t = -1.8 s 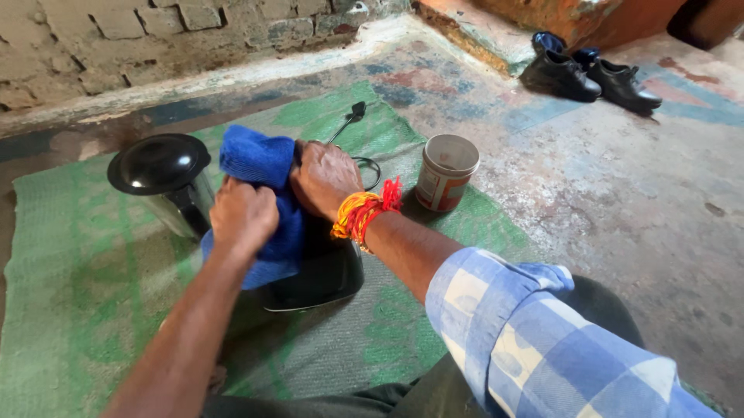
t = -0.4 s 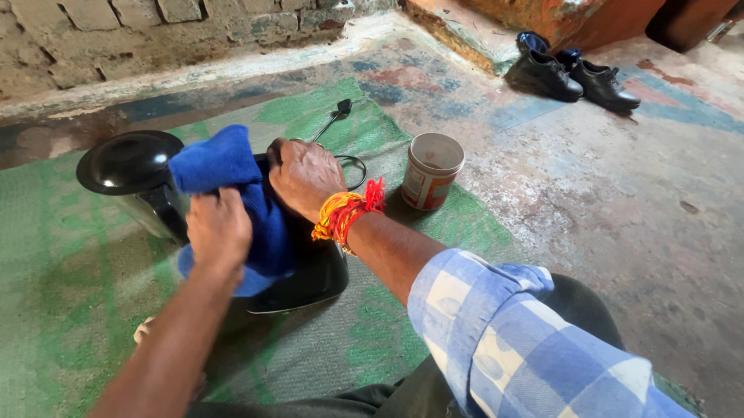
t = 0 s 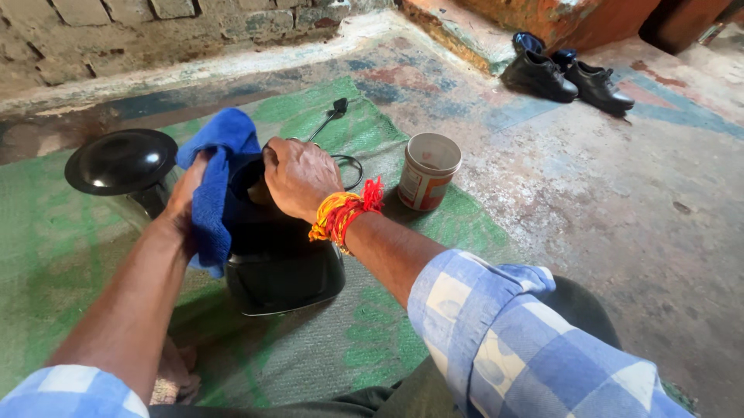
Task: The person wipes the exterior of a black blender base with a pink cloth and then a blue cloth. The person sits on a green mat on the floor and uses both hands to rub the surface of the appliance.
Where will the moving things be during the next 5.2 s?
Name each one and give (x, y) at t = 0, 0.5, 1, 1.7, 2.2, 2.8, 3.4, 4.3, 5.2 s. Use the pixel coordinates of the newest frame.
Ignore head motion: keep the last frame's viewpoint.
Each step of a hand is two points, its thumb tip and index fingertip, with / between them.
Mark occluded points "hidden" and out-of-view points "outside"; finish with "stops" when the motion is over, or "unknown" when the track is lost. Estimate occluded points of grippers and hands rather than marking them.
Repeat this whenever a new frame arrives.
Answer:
blue cloth: (219, 186) (212, 236) (212, 238) (206, 234) (216, 255) (203, 247) (218, 277) (201, 251) (231, 300)
left hand: (214, 146)/(243, 157) (193, 210)/(214, 223) (200, 214)/(219, 208) (203, 206)/(229, 206) (204, 234)/(224, 229) (202, 211)/(227, 207) (198, 259)/(211, 254) (195, 216)/(224, 215) (219, 284)/(235, 290)
right hand: (266, 153)/(273, 159) (262, 158)/(263, 160) (258, 158)/(265, 158) (254, 155)/(267, 159) (248, 157)/(264, 160) (245, 156)/(262, 159) (244, 165)/(252, 161) (242, 152)/(258, 160) (242, 154)/(259, 157)

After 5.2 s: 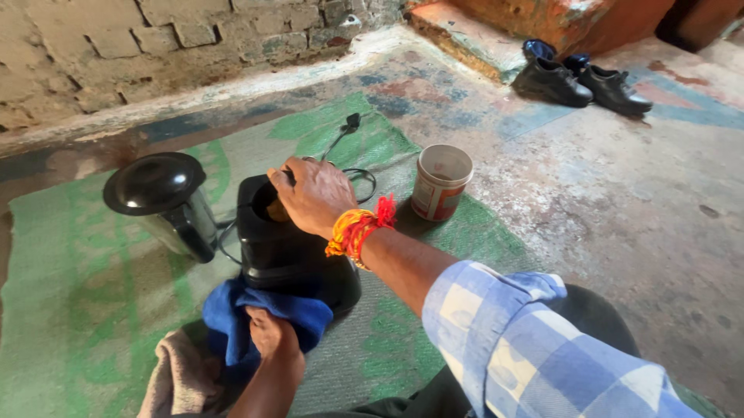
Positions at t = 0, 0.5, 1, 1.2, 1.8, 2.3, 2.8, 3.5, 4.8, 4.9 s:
blue cloth: (258, 311) (244, 279) (253, 308) (254, 302) (250, 291) (254, 297) (249, 285) (257, 291) (256, 267) (243, 255)
left hand: (247, 296)/(261, 302) (275, 264)/(266, 273) (268, 307)/(264, 315) (255, 298)/(251, 305) (241, 280)/(254, 295) (237, 282)/(250, 295) (227, 268)/(245, 266) (241, 273)/(255, 284) (221, 229)/(234, 230) (213, 210)/(235, 211)
right hand: (271, 175)/(286, 177) (273, 176)/(287, 174) (273, 180)/(277, 173) (274, 178)/(287, 174) (275, 176)/(290, 176) (274, 180)/(282, 176) (279, 189)/(275, 172) (281, 183)/(279, 174) (276, 184)/(280, 176) (274, 172)/(289, 172)

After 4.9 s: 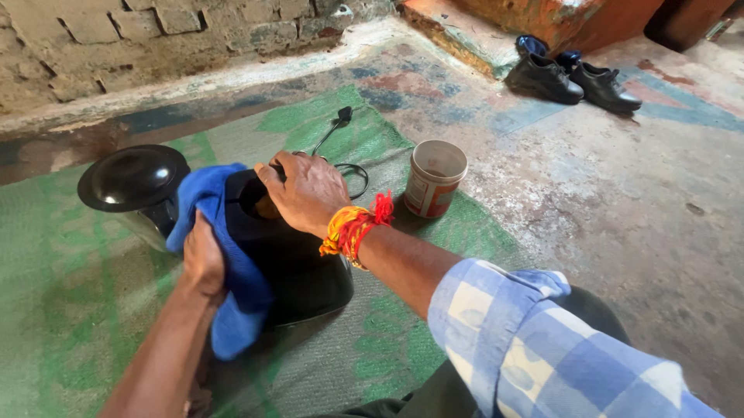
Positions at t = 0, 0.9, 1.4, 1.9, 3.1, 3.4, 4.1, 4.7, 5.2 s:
blue cloth: (229, 255) (235, 292) (233, 283) (216, 273) (214, 273) (232, 281) (242, 291) (242, 284) (245, 289)
left hand: (197, 209)/(220, 210) (208, 255)/(233, 255) (214, 235)/(227, 221) (227, 198)/(246, 201) (210, 199)/(231, 199) (213, 234)/(232, 228) (218, 250)/(216, 240) (208, 242)/(211, 233) (288, 296)/(281, 267)
right hand: (261, 171)/(277, 170) (261, 172)/(276, 173) (258, 176)/(273, 170) (256, 175)/(273, 173) (254, 182)/(262, 176) (256, 173)/(274, 177) (256, 176)/(268, 171) (258, 172)/(274, 174) (261, 174)/(276, 175)

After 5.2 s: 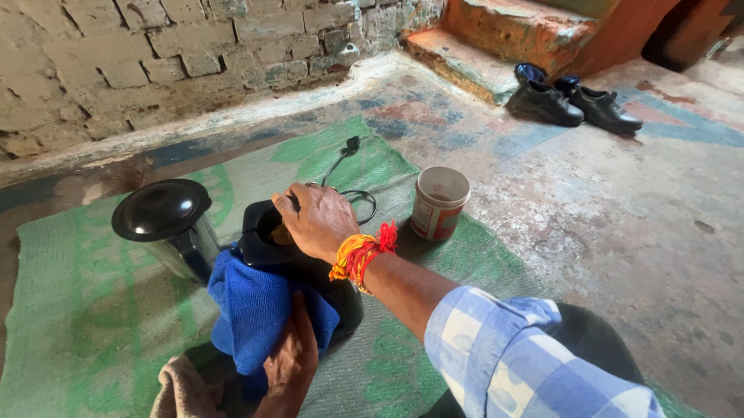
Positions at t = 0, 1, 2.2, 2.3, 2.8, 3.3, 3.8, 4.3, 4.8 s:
blue cloth: (260, 311) (268, 294) (288, 307) (289, 316) (291, 341) (296, 346) (284, 346) (259, 362) (290, 342)
left hand: (300, 317)/(294, 289) (300, 293)/(280, 274) (315, 332)/(341, 291) (319, 328)/(354, 297) (292, 357)/(309, 340) (279, 380)/(297, 363) (301, 358)/(315, 358) (292, 350)/(299, 356) (320, 361)/(327, 352)
right hand: (276, 202)/(290, 203) (290, 207)/(274, 181) (283, 214)/(268, 191) (261, 216)/(280, 195) (248, 230)/(265, 196) (250, 230)/(268, 194) (247, 235)/(263, 200) (242, 230)/(264, 196) (241, 226)/(262, 196)

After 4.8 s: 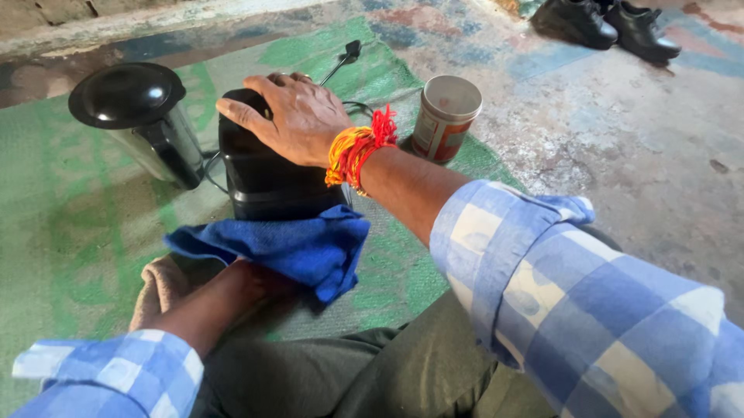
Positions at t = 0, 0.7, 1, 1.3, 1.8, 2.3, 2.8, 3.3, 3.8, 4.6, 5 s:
blue cloth: (285, 247) (270, 266) (274, 263) (271, 272) (240, 271) (221, 256) (211, 241) (264, 230) (285, 227) (299, 245) (279, 253)
left hand: (315, 265)/(322, 259) (300, 268)/(311, 258) (319, 265)/(328, 261) (301, 271)/(303, 269) (268, 267)/(262, 266) (229, 280)/(255, 237) (254, 229)/(269, 224) (315, 198)/(326, 209) (321, 224)/(337, 206) (334, 241)/(340, 237) (300, 258)/(306, 251)

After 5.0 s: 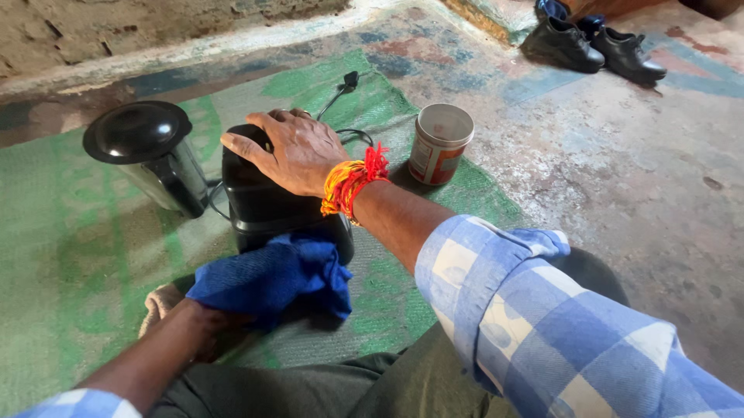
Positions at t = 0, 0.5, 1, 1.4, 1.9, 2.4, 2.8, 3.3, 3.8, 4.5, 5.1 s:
blue cloth: (273, 280) (292, 266) (282, 283) (285, 282) (297, 253) (299, 277) (293, 265) (291, 217) (236, 187) (213, 198) (219, 231)
left hand: (294, 285)/(300, 278) (297, 284)/(303, 275) (285, 302)/(292, 290) (281, 294)/(288, 282) (327, 265)/(334, 253) (328, 265)/(334, 253) (324, 243)/(333, 221) (284, 200)/(248, 143) (228, 141)/(243, 141) (230, 147)/(248, 144) (245, 206)/(261, 201)
right hand: (231, 145)/(252, 118) (229, 147)/(253, 117) (229, 141)/(251, 114) (232, 145)/(254, 116) (240, 147)/(260, 119) (247, 145)/(264, 119) (248, 141)/(265, 119) (275, 145)/(243, 114) (260, 122)/(263, 122) (240, 133)/(264, 111) (238, 132)/(263, 111)

